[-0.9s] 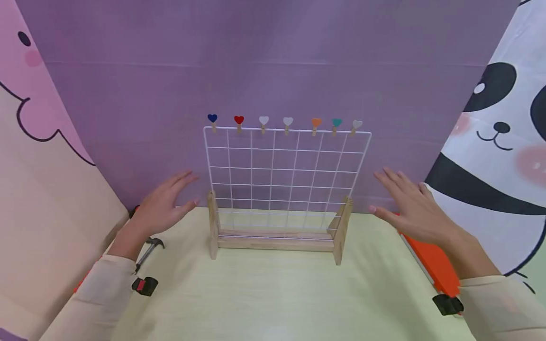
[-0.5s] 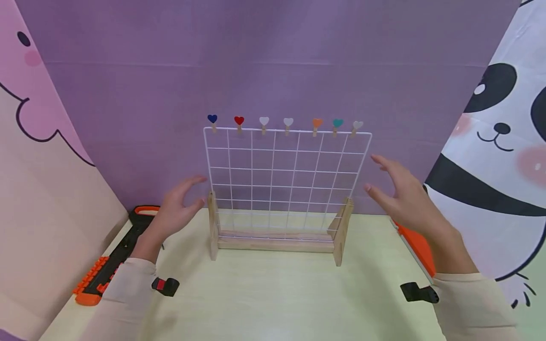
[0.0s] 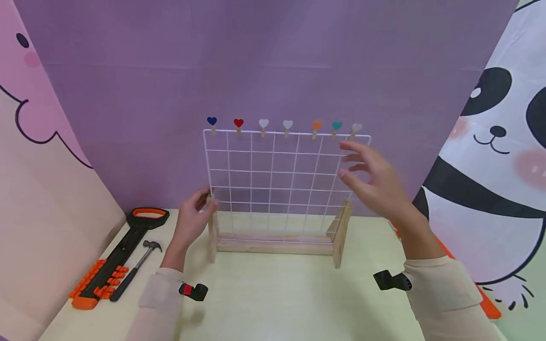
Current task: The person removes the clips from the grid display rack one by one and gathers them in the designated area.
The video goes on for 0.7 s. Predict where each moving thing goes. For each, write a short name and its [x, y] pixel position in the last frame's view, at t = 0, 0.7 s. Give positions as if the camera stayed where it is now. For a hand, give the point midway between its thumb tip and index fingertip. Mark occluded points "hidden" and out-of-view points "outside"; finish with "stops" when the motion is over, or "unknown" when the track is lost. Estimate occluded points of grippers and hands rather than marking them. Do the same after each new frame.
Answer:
right hand: [347, 159] [309, 145]

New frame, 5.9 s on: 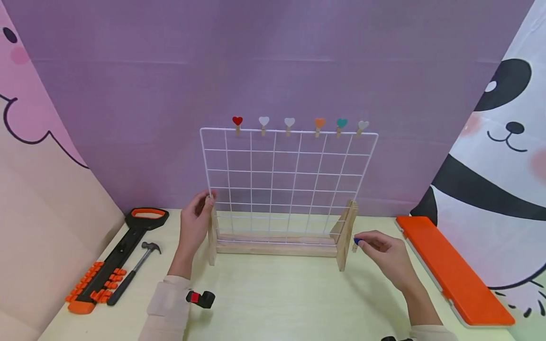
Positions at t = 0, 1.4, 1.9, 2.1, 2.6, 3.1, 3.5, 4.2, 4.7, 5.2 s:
blue heart wooden clip: [357, 243] [354, 261] stops
right hand: [364, 237] [358, 257] [359, 255] [359, 255] [360, 253] [372, 238] [373, 208] [346, 164] [312, 143] [290, 125]

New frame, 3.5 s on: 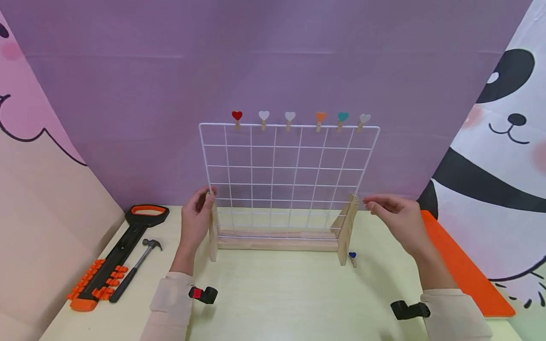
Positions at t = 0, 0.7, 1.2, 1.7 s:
right hand: [374, 202] [347, 158] [313, 138] [290, 120]

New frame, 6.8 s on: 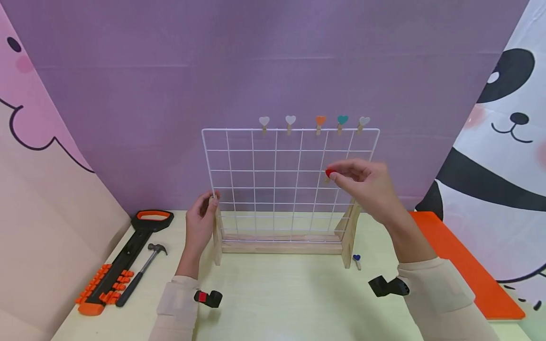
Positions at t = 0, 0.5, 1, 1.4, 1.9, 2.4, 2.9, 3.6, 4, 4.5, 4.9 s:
red heart wooden clip: [329, 174] [340, 198] [349, 227] [356, 243] [362, 257] [364, 274] [364, 277] stops
right hand: [337, 174] [348, 197] [356, 224] [362, 237] [369, 250] [369, 266] [367, 272] [367, 271] [368, 271] [371, 267] [371, 243]

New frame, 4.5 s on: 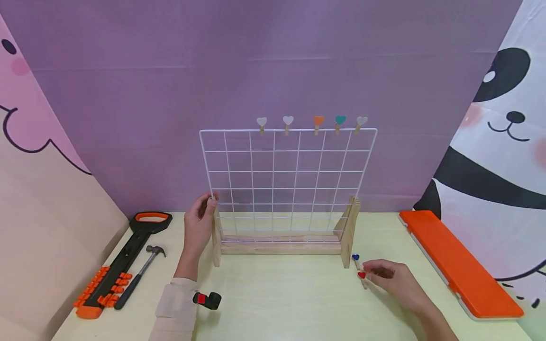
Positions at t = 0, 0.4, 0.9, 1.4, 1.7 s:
right hand: [370, 267] [370, 242] [352, 204] [336, 181] [331, 162]

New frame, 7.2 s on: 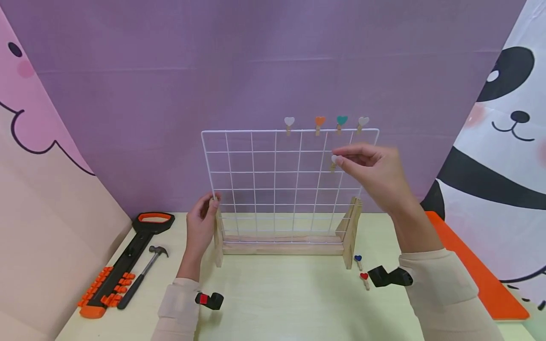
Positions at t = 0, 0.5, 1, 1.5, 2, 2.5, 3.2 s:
white heart wooden clip: [334, 161] [343, 190] [361, 215] [369, 235] [375, 250] [375, 256] [371, 260]
right hand: [343, 159] [352, 186] [368, 209] [375, 229] [380, 241] [379, 247] [376, 253]

